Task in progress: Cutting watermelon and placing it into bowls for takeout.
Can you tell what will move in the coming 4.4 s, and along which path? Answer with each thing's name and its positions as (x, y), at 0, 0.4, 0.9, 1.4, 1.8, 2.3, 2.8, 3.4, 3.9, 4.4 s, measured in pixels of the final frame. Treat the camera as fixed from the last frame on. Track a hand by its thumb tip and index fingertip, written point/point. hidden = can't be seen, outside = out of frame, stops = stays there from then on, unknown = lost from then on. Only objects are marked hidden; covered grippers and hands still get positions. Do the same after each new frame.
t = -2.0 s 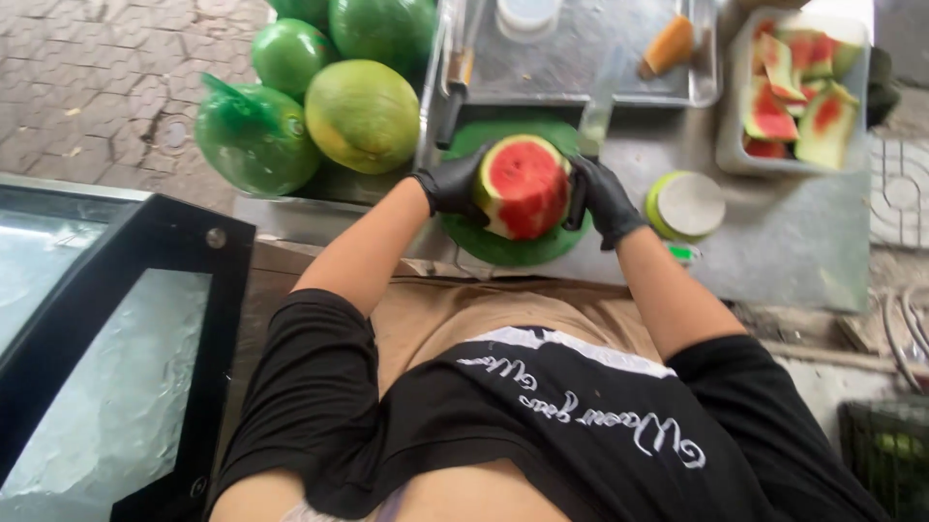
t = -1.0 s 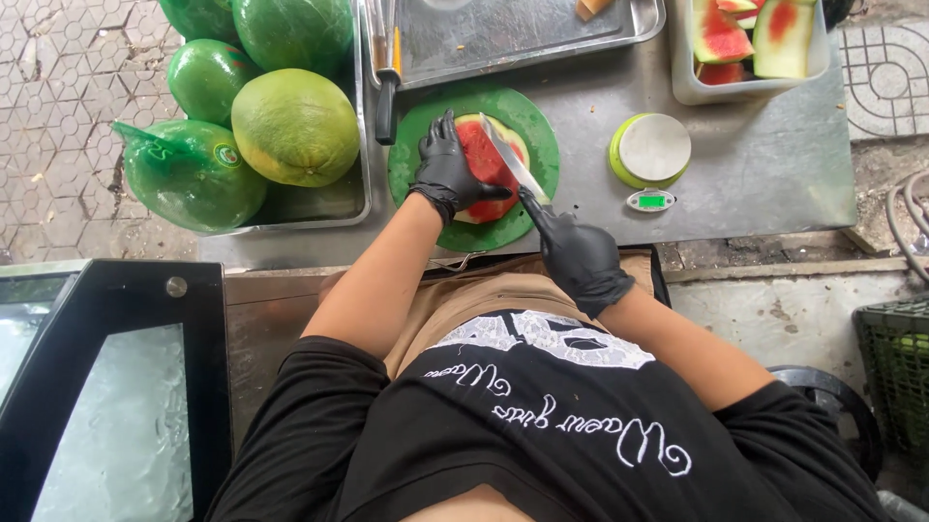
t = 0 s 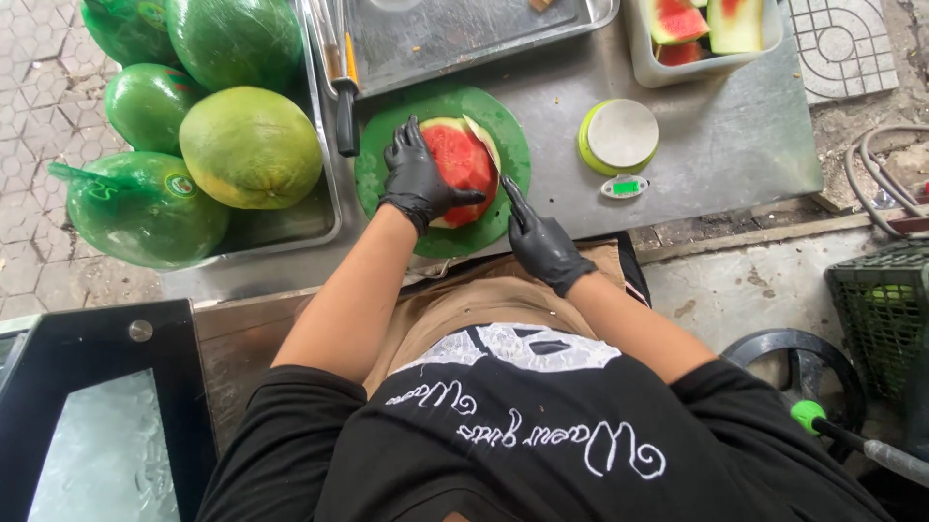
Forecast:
large black-handled knife: (495, 164) (497, 165) (519, 153) (506, 182) (497, 187) (499, 165) (508, 131) (458, 135) (451, 125) (457, 116)
broad rind piece with red patch: (483, 142) (483, 142) (532, 108) (542, 108) stops
right hand: (510, 218)/(505, 172) (512, 204)/(503, 162) (527, 206)/(529, 167) (506, 245)/(517, 206) (496, 238)/(504, 196) (505, 214)/(508, 176) (531, 187)/(522, 140) (529, 176)/(490, 144) (506, 165)/(474, 131) (506, 145)/(485, 132)

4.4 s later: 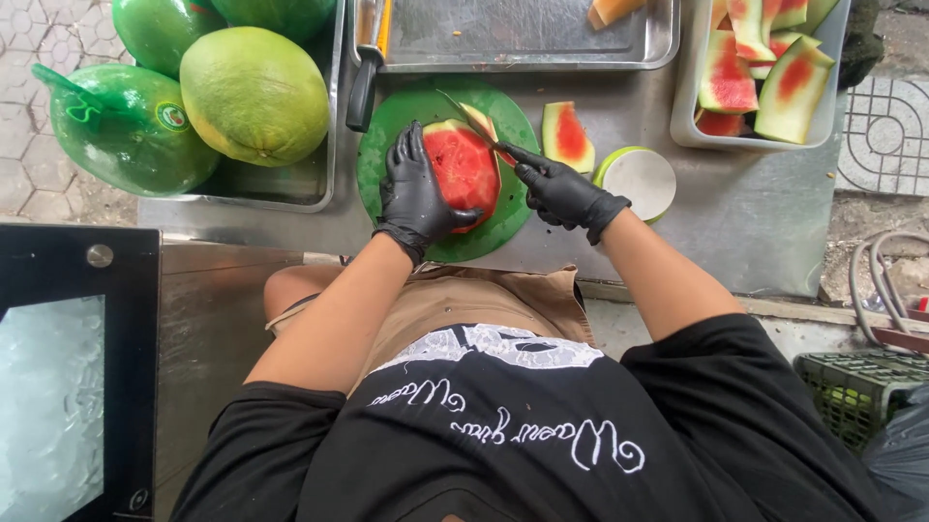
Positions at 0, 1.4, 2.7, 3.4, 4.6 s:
large black-handled knife: (478, 128) (500, 163) (746, 123) (788, 128) (764, 201)
broad rind piece with red patch: (568, 136) (568, 136) (568, 136) (563, 157) (702, 56)
left hand: (483, 212)/(415, 125) (475, 218)/(419, 123) (522, 121)/(518, 116) (550, 153)/(561, 154) (727, 60)/(704, 51)
right hand: (519, 171)/(503, 150) (519, 199)/(508, 182) (745, 167)/(708, 172) (782, 183)/(741, 187) (758, 248)/(712, 246)

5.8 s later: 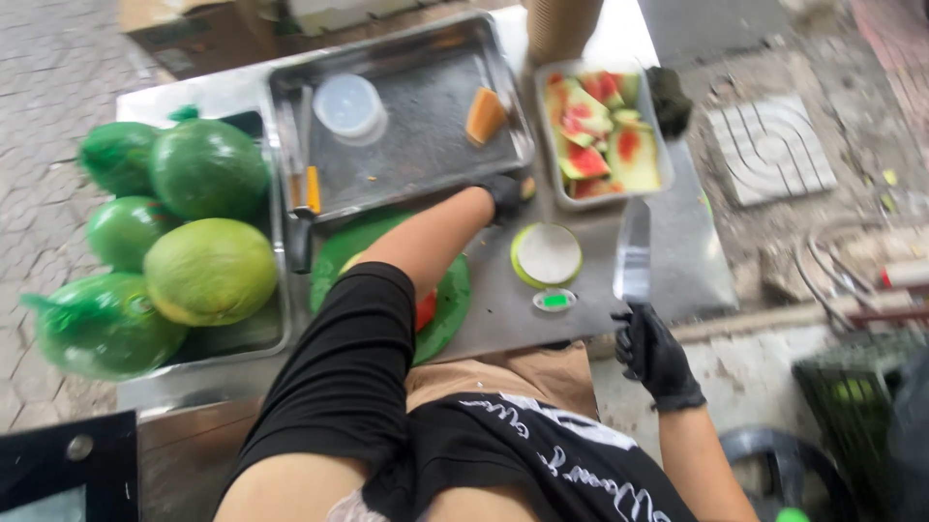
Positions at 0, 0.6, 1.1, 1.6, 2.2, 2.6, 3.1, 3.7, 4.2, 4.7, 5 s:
partly peeled watermelon: (418, 302) (418, 302) (418, 302) (391, 290) (394, 289) (381, 294) stops
large black-handled knife: (633, 265) (599, 255) (429, 202) (412, 207) (468, 261) (472, 251) (404, 309) (392, 278) (413, 285) (426, 313) (426, 298)
dark-skinned rind piece with red tip: (524, 188) (547, 156) (571, 122) stops
left hand: (526, 202)/(520, 200) (609, 128)/(595, 132) (336, 319)/(309, 303) (352, 301)/(338, 283) (336, 233)/(371, 237) (370, 282)/(352, 237) (402, 329)/(356, 246) stops
right hand: (646, 306)/(614, 316) (619, 293)/(588, 306) (451, 249)/(436, 257) (426, 238)/(423, 259) (457, 301)/(444, 298) (468, 304)/(472, 288) (438, 368)/(416, 329) (418, 346)/(404, 297) (424, 343)/(421, 298) (435, 341)/(433, 357) (439, 325)/(436, 359)

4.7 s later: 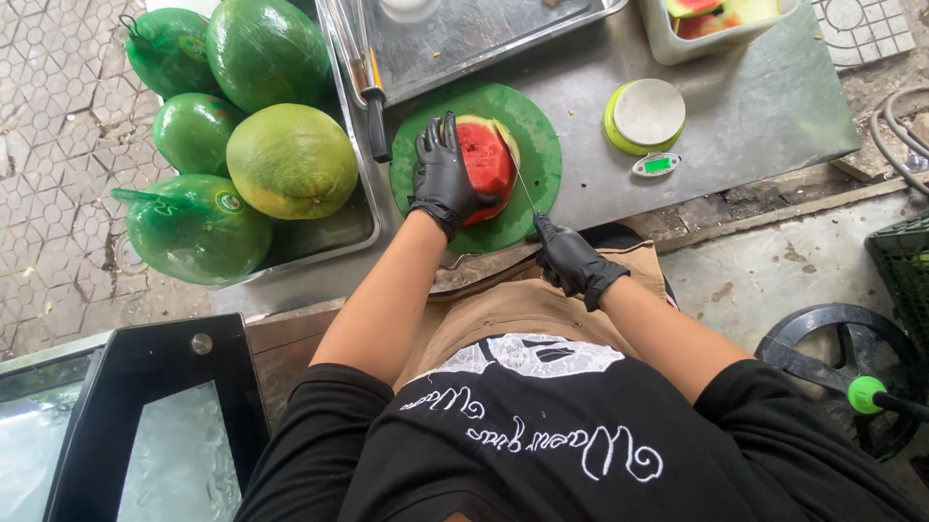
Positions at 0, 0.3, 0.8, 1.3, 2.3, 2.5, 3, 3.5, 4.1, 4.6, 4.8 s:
partly peeled watermelon: (479, 168) (478, 169) (476, 168) (478, 170) (477, 168) (479, 166) (463, 154) (463, 154) (471, 172) (463, 166) (464, 167)
large black-handled knife: (523, 184) (519, 170) (525, 168) (518, 179) (533, 139) (599, 116) (604, 107) outside (597, 162) (520, 198) (515, 199)
long pale rind piece with red patch: (508, 146) (508, 146) (508, 146) (508, 146) (508, 146) (508, 146) (582, 163) outside outside stops
red watermelon trimming: hidden hidden hidden hidden (523, 166) (523, 166) (604, 92) (691, 13) outside stops
left hand: (499, 196)/(444, 111) (500, 199)/(445, 115) (503, 195)/(446, 113) (503, 190)/(446, 112) (504, 193)/(445, 110) (515, 196)/(464, 107) (530, 161)/(525, 152) (677, 28)/(661, 31) (469, 186)/(480, 108) (432, 201)/(411, 142) (427, 208)/(407, 173)
right hand: (537, 211)/(530, 233) (534, 198)/(534, 234) (538, 198)/(530, 228) (525, 211)/(515, 240) (554, 168)/(546, 199) (595, 173)/(603, 183) (581, 177)/(606, 166) (741, 21)/(773, 21) (639, 179)/(636, 169) (552, 177)/(559, 164) (552, 181)/(558, 166)

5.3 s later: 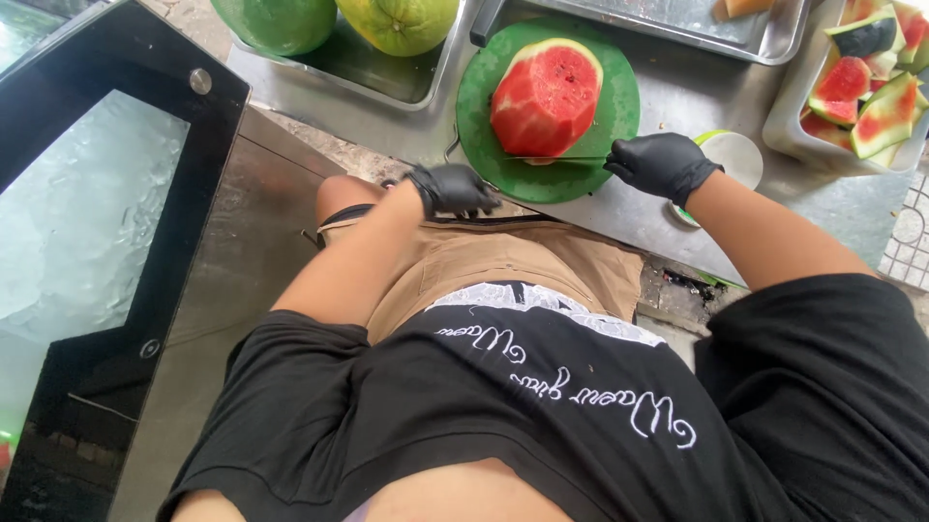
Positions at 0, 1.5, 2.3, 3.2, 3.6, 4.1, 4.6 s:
large black-handled knife: (569, 157) (677, 184) (597, 90) (594, 114) (596, 127) (613, 134) (578, 124)
short reddish rind slice: hidden hidden hidden (597, 83) (672, 65) stops
left hand: (501, 200)/(484, 209) (633, 50)/outside (568, 145)/(556, 31) (568, 144)/(550, 30) (578, 140)/(557, 23) (530, 153)/(588, 56) (532, 150)/(555, 39)
right hand: (607, 168)/(623, 161) (677, 249)/(691, 217) (608, 161)/(601, 104) (593, 157)/(606, 115) (590, 174)/(607, 140) (600, 188)/(619, 152) (573, 206)/(577, 149)

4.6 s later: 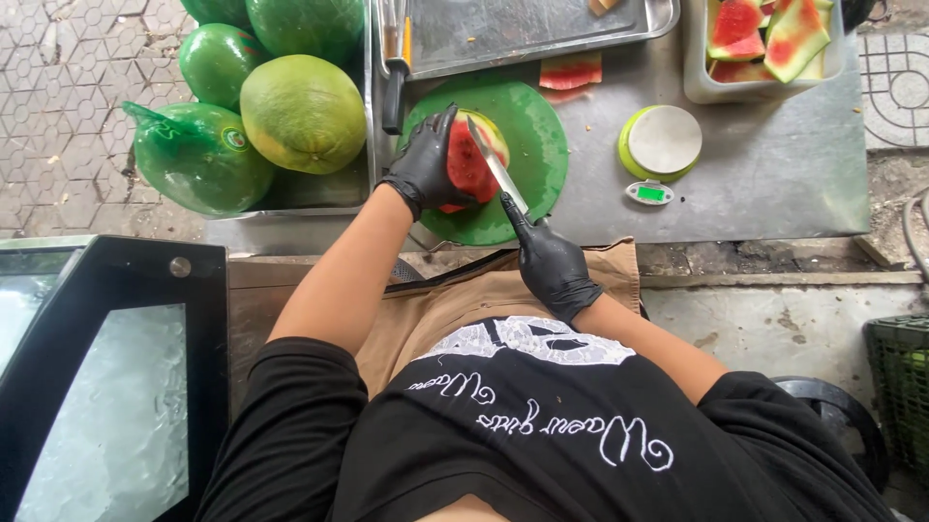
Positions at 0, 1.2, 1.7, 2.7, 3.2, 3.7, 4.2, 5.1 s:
partly peeled watermelon: (470, 160) (470, 158) (468, 156) (488, 165) (487, 167) (490, 167) (485, 161) (474, 158)
large black-handled knife: (498, 170) (508, 170) (526, 168) (502, 182) (494, 151) (517, 169) (522, 172) (482, 134)
rectangular rind strip: hidden (502, 136) (548, 129) stops
thin pink-and-white rind strip: hidden hidden hidden hidden (512, 148) (512, 148) (517, 139) (571, 120)
left hand: (475, 202)/(452, 104) (477, 200)/(451, 102) (499, 182)/(446, 101) (499, 208)/(467, 116) (499, 209)/(469, 122) (502, 205)/(468, 120) (502, 201)/(464, 117) (478, 203)/(448, 111)
right hand: (528, 239)/(505, 193) (509, 219)/(513, 175) (514, 225)/(524, 192) (526, 245)/(523, 212) (515, 216)/(515, 185) (526, 207)/(523, 183) (536, 195)/(527, 190) (512, 190)/(508, 161)

